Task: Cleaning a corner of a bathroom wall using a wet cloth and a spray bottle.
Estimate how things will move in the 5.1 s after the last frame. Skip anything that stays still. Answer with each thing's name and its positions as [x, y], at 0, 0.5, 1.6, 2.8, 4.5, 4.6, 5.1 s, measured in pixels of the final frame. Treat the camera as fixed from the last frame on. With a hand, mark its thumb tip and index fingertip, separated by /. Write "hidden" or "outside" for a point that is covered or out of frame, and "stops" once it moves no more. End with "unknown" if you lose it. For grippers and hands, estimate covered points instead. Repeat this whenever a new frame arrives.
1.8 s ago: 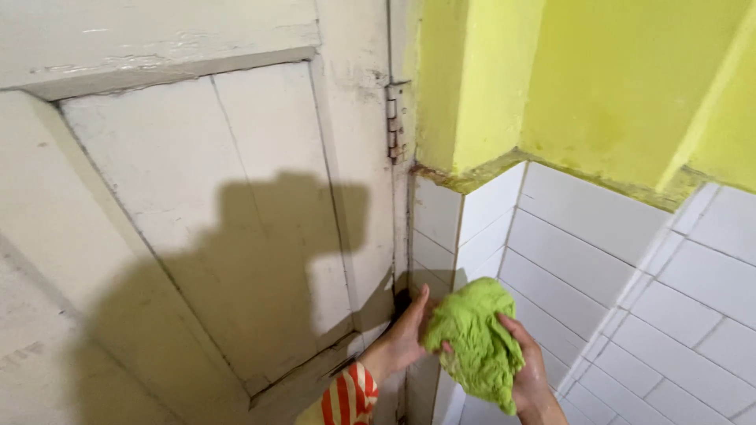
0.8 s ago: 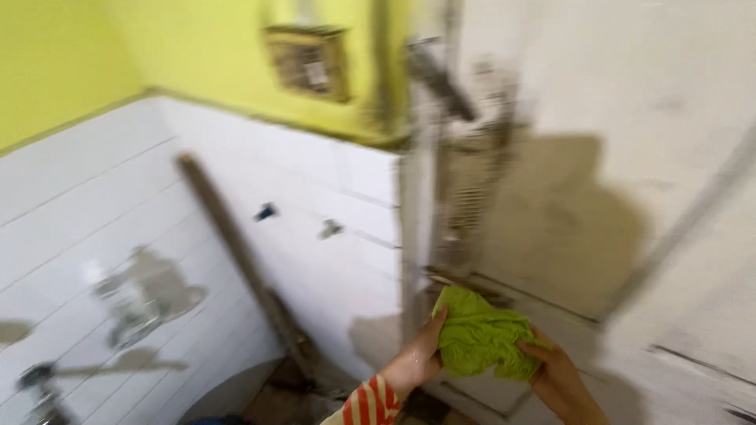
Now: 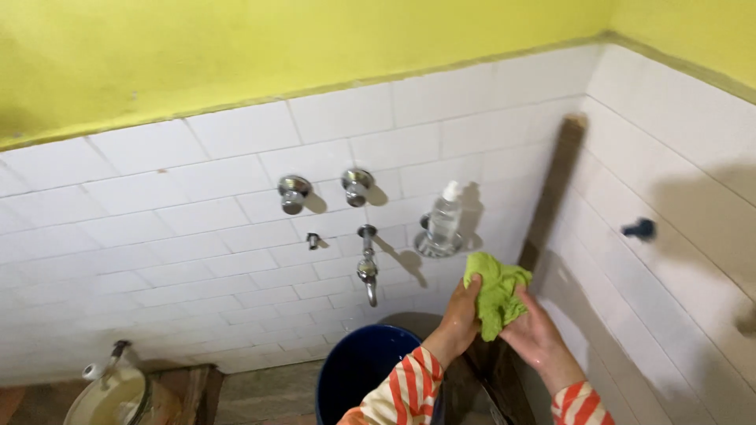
green cloth: [496, 293] [495, 263] [444, 233] [444, 233] hidden hidden hidden
clear spray bottle with white nozzle: [444, 220] [444, 220] [417, 216] outside hidden hidden hidden
left hand: [476, 279]/[483, 276] [471, 234]/[426, 212] [436, 227]/[410, 213] outside unknown
right hand: [520, 290]/[502, 285] [496, 265]/[498, 257] [455, 227]/[474, 204] outside unknown

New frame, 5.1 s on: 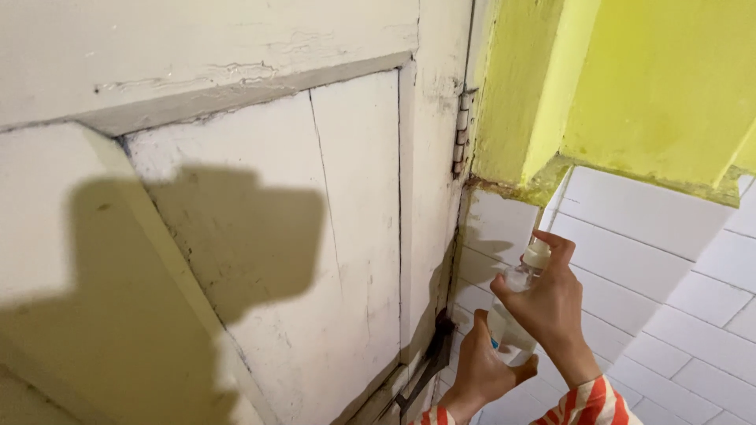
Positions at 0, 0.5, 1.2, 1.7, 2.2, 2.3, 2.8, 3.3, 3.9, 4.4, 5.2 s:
clear spray bottle with white nozzle: [516, 305] [512, 299] [504, 295] [510, 313] [508, 332] [510, 337] [512, 364] [502, 359] [488, 365] [484, 384] [478, 394]
left hand: [539, 360]/[502, 321] [533, 354]/[495, 316] [526, 347]/[488, 307] [521, 367]/[488, 324] [524, 391]/[489, 342] [527, 398]/[492, 347] outside/[496, 376] [518, 420]/[484, 374] [500, 424]/[473, 382] outside/[470, 399] outside/[464, 408]
right hand: [498, 279]/[542, 235] [487, 274]/[533, 225] [484, 267]/[527, 222] [490, 283]/[537, 246] [492, 302]/[534, 268] [493, 306]/[538, 272] [494, 331]/[537, 292] [483, 328]/[522, 293] [472, 336]/[513, 305] [471, 351]/[510, 326] [467, 360]/[502, 336]

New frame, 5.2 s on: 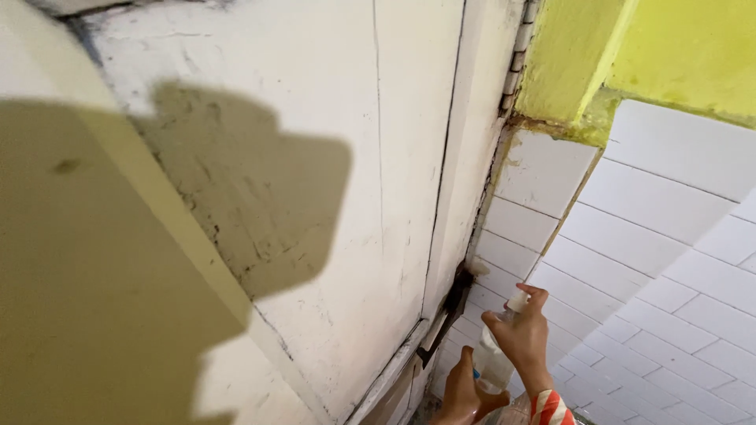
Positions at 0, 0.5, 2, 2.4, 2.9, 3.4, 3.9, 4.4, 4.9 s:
clear spray bottle with white nozzle: [500, 345] [507, 355] [546, 298] [555, 286] [532, 263] [556, 238] [517, 296] [513, 351] [553, 339]
left hand: [509, 394]/[483, 357] [512, 406]/[484, 363] [550, 347]/[523, 306] [569, 337]/[534, 294] [555, 318]/[518, 277] [569, 300]/[532, 257] [538, 348]/[503, 308] unknown
right hand: [489, 313]/[523, 288] [499, 324]/[539, 301] [536, 263]/[592, 236] [544, 246]/[602, 215] [511, 232]/[559, 192] [537, 201]/[600, 159] [499, 264]/[537, 227] [499, 321]/[534, 292] [526, 314]/[589, 264]

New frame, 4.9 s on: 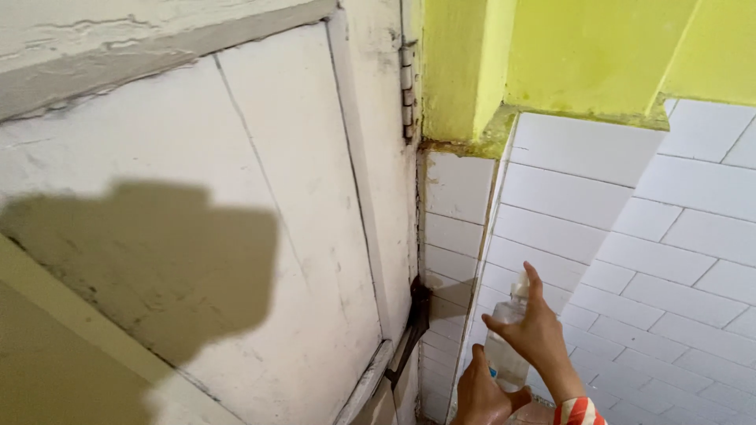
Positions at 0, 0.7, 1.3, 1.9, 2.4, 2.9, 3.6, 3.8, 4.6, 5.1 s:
clear spray bottle with white nozzle: [509, 338] [523, 263] [519, 244] [530, 234] [549, 215] [554, 216] [534, 248] [531, 253] [520, 291] [524, 288]
right hand: [481, 318]/[529, 261] [503, 248]/[536, 194] [501, 229]/[529, 177] [511, 214]/[536, 165] [531, 195]/[561, 149] [537, 196]/[567, 151] [516, 230]/[536, 181] [514, 238]/[534, 186] [504, 271]/[519, 229] [507, 267]/[523, 225]

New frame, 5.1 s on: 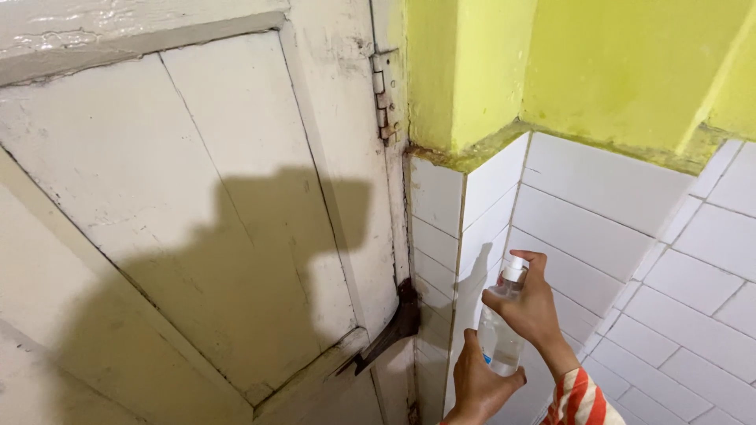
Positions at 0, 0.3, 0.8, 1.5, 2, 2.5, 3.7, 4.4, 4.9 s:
clear spray bottle with white nozzle: [503, 321] [512, 311] [527, 296] [541, 293] [515, 314] [494, 347] [518, 330] [521, 334] [510, 328]
left hand: [523, 372]/[483, 338] [526, 365]/[490, 332] [538, 351]/[502, 316] [550, 350]/[516, 312] [529, 368]/[494, 335] [511, 396]/[478, 359] [523, 381]/[491, 342] [520, 382]/[493, 340] [530, 340]/[499, 315]
right hand: [487, 294]/[519, 255] [498, 284]/[532, 248] [514, 267]/[553, 233] [528, 263]/[570, 232] [500, 287]/[537, 254] [478, 319]/[509, 286] [510, 298]/[546, 275] [565, 279]/[518, 302] [541, 278]/[507, 299]

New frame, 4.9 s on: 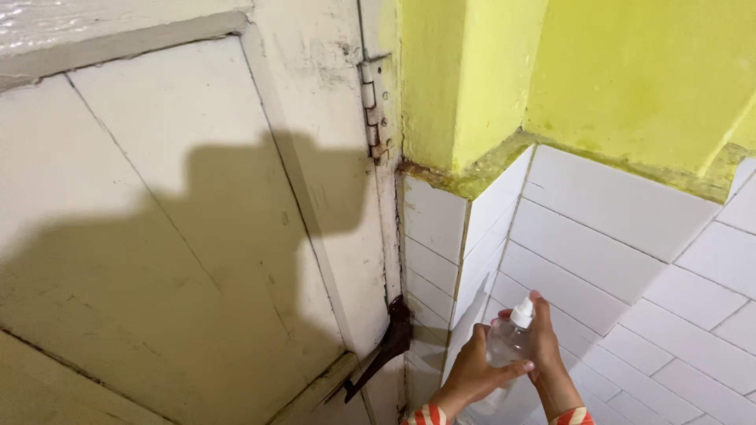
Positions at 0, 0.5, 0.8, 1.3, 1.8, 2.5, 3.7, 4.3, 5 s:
clear spray bottle with white nozzle: [507, 347] [496, 352] [491, 353] [509, 325] [531, 299] [547, 261] [520, 300] [503, 336] [493, 367]
left hand: [530, 364]/[494, 331] [519, 363]/[489, 334] [513, 364]/[480, 335] [531, 338]/[499, 310] [553, 310]/[523, 278] [574, 273]/[537, 237] [553, 314]/[507, 268] [530, 348]/[493, 305] [514, 377]/[486, 342]
right hand: [538, 293]/[502, 314] [520, 298]/[499, 319] [509, 301]/[491, 321] [528, 277]/[508, 297] [557, 253]/[530, 270] [576, 206]/[544, 226] [542, 237]/[520, 256] [523, 279]/[503, 294] [509, 313]/[493, 329]

